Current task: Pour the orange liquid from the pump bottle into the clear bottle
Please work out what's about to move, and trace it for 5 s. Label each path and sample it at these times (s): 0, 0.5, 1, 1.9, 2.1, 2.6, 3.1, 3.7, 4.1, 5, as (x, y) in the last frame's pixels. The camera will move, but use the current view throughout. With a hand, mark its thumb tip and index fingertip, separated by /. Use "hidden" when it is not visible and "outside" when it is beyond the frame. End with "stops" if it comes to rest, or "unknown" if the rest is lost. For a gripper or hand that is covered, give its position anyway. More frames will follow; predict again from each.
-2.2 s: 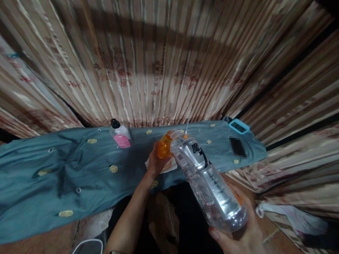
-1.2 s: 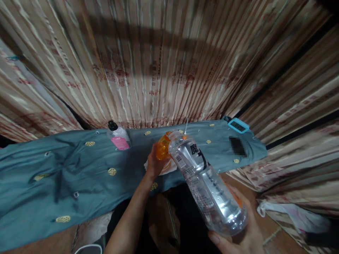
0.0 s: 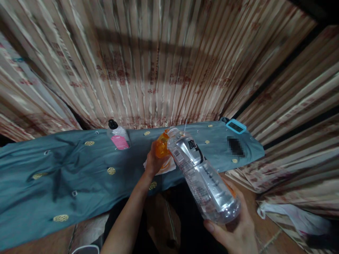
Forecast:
right hand: (204, 211)/(221, 182) (205, 213)/(222, 184) (205, 214)/(221, 185) (205, 213)/(221, 184) (206, 214)/(221, 184) (205, 215)/(224, 182) (206, 217)/(226, 181) (205, 217)/(230, 180) (206, 219)/(230, 180) (204, 221)/(222, 187)

